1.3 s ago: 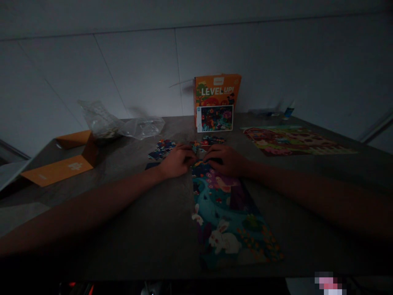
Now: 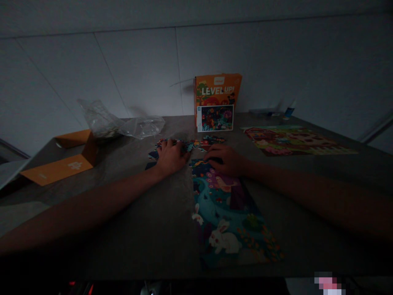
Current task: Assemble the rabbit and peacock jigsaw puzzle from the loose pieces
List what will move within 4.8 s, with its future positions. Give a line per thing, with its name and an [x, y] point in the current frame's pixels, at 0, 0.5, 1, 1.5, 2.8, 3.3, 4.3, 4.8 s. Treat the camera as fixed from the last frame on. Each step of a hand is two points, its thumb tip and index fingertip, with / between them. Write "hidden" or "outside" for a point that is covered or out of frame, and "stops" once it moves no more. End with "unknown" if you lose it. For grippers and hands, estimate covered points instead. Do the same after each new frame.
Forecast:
navy puzzle piece with orange marks: hidden hidden hidden hidden [183, 152] [200, 154] [203, 152] [200, 154]
left hand: [188, 153]/[184, 146] [187, 153]/[184, 146] [188, 152]/[185, 146] [186, 151]/[183, 151] [185, 147]/[182, 147] [198, 156]/[198, 152] [199, 158]/[199, 154] [196, 153]/[198, 153]
right hand: [209, 161]/[203, 162] [209, 161]/[203, 162] [208, 161]/[204, 162] [209, 161]/[203, 162] [208, 161]/[204, 162] [210, 160]/[199, 141] [208, 160]/[203, 138] [208, 159]/[200, 142]

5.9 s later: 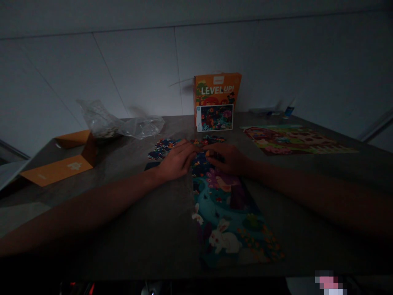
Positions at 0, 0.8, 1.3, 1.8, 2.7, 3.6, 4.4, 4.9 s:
navy puzzle piece with orange marks: [199, 158] [198, 158] [197, 158] [197, 157] [184, 151] hidden hidden hidden
dark blue puzzle piece: hidden hidden hidden hidden hidden [187, 161] [184, 176] [183, 171]
left hand: [196, 154]/[200, 155] [194, 153]/[200, 153] [192, 151]/[199, 152] [194, 153]/[199, 152] [183, 150]/[189, 150] [187, 156]/[192, 157] [186, 174]/[183, 172] unknown
right hand: [209, 159]/[202, 151] [210, 159]/[201, 150] [211, 158]/[200, 149] [211, 158]/[200, 149] [211, 158]/[200, 155] [211, 159]/[202, 159] stops

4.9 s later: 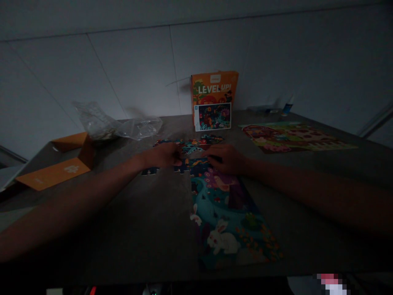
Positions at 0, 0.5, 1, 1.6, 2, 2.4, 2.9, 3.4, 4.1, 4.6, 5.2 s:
dark blue puzzle piece: [182, 171] [181, 168] [182, 168] [179, 170] [177, 172] [178, 181] [182, 192] stops

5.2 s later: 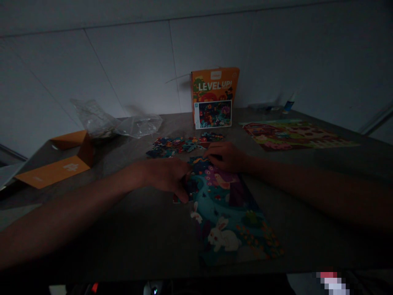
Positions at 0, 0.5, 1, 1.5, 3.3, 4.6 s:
left hand: [184, 204]/[181, 193] [185, 203]/[184, 195] [185, 203]/[184, 195] [184, 202]/[179, 194] [181, 153]/[170, 151] [176, 164]/[178, 157]
right hand: [209, 156]/[204, 160] [208, 192]/[194, 198] [207, 187]/[198, 193] [205, 184]/[196, 185] [203, 181]/[194, 184] [209, 255]/[186, 198]

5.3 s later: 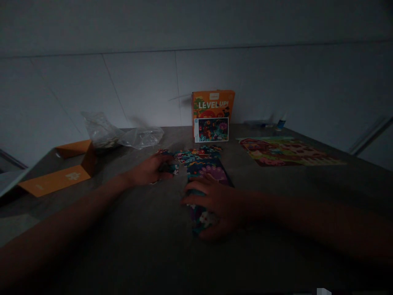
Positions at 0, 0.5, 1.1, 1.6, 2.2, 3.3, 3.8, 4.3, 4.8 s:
teal puzzle piece with white patch: [171, 169] [177, 169] [181, 174] [189, 189] [191, 191] [193, 191] [190, 194] [189, 201] [184, 195]
left hand: [171, 174]/[176, 161] [175, 170]/[182, 160] [179, 174]/[185, 167] [189, 189]/[190, 179] [191, 194]/[196, 184] [186, 192]/[191, 186] [185, 193]/[187, 190] [186, 200]/[196, 182] [180, 193]/[185, 186]
right hand: [203, 242]/[181, 205] [199, 225]/[185, 192] [205, 223]/[192, 206] [198, 188]/[198, 189] [199, 190]/[199, 192] [199, 189]/[202, 192] [198, 191]/[199, 193] [197, 187]/[202, 193] [197, 187]/[202, 192]

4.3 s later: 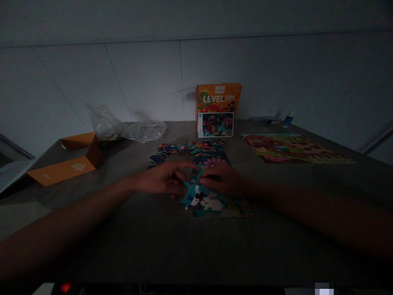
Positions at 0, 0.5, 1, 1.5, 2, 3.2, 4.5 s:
left hand: [189, 193]/[199, 176] [183, 186]/[187, 180] [188, 198]/[192, 186] [186, 198]/[189, 195] [185, 198]/[188, 196] [185, 202]/[189, 198] [194, 197]/[191, 201]
right hand: [200, 181]/[204, 187] [200, 181]/[205, 187] [201, 182]/[203, 187] [200, 196]/[193, 194] [200, 192]/[194, 191] [199, 196]/[192, 181] [203, 147]/[202, 146]

